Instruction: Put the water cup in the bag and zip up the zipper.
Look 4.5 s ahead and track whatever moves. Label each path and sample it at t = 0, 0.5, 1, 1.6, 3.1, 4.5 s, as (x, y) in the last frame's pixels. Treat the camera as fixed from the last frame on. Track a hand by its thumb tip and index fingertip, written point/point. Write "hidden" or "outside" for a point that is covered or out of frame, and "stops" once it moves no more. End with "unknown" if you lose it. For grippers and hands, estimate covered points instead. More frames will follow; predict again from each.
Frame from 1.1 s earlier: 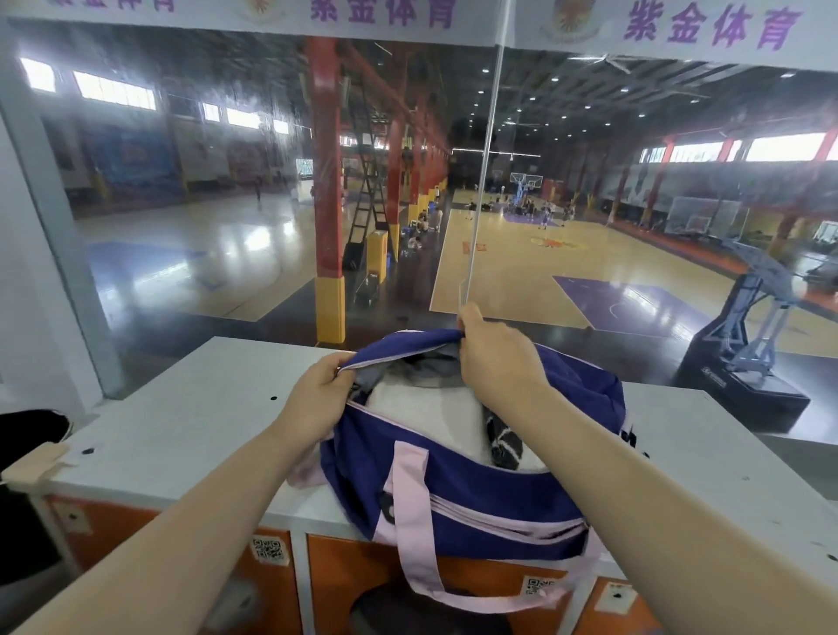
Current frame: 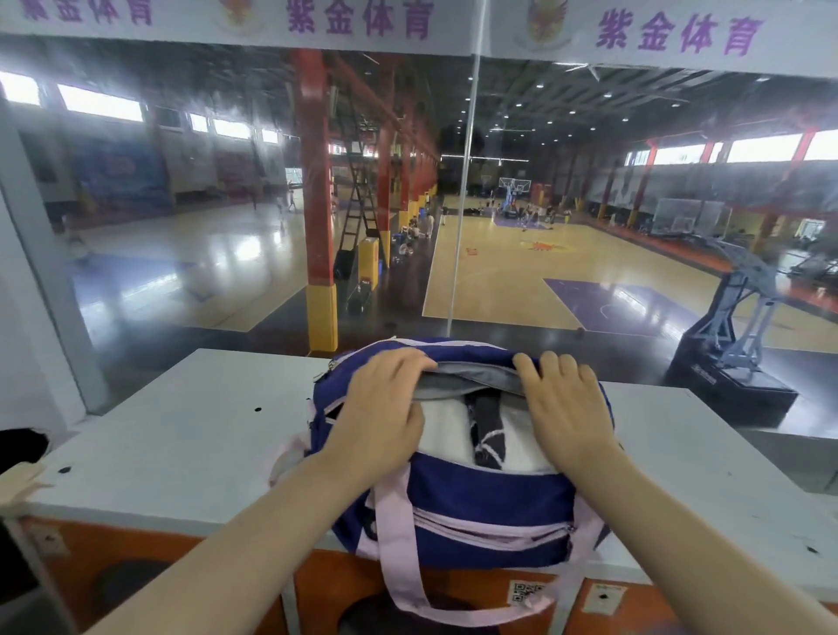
left hand: (409, 406)/(434, 366) (557, 423)/(564, 406) (565, 417)/(566, 400) (552, 409)/(546, 396) (351, 377)/(346, 375) (645, 473)/(609, 464)
right hand: (557, 411)/(538, 374) (604, 418)/(601, 422) (572, 417)/(584, 424) (553, 413)/(567, 422) (536, 396)/(533, 378) (627, 461)/(631, 484)

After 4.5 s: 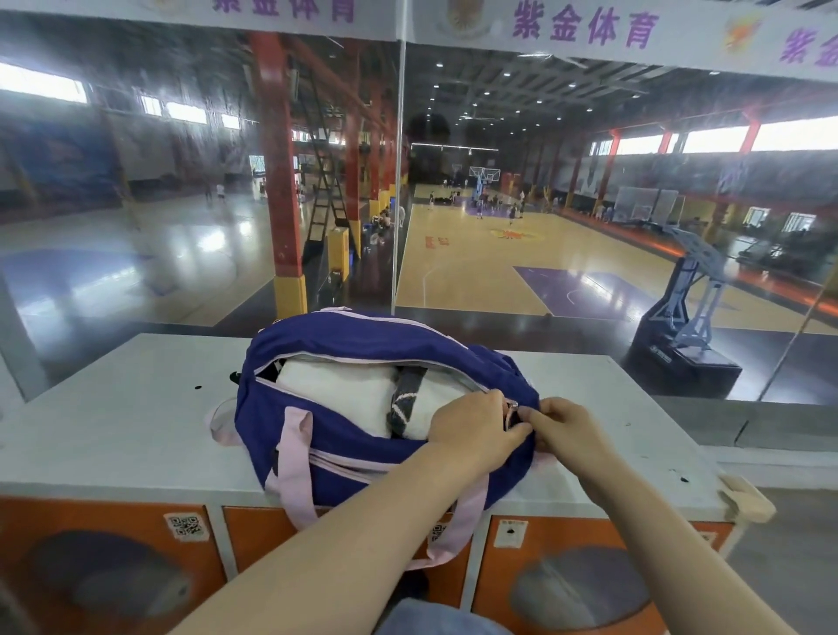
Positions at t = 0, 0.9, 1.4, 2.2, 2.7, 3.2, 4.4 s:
left hand: (530, 415)/(505, 411) (394, 384)/(377, 402) (222, 377)/(217, 400) (433, 441)/(429, 435) (456, 466)/(437, 437) (445, 456)/(441, 450) (423, 443)/(416, 442)
right hand: (520, 407)/(525, 428) (532, 398)/(540, 420) (536, 397)/(538, 411) (460, 449)/(461, 421) (452, 443)/(472, 416) (472, 436)/(478, 419) (448, 451)/(469, 439)

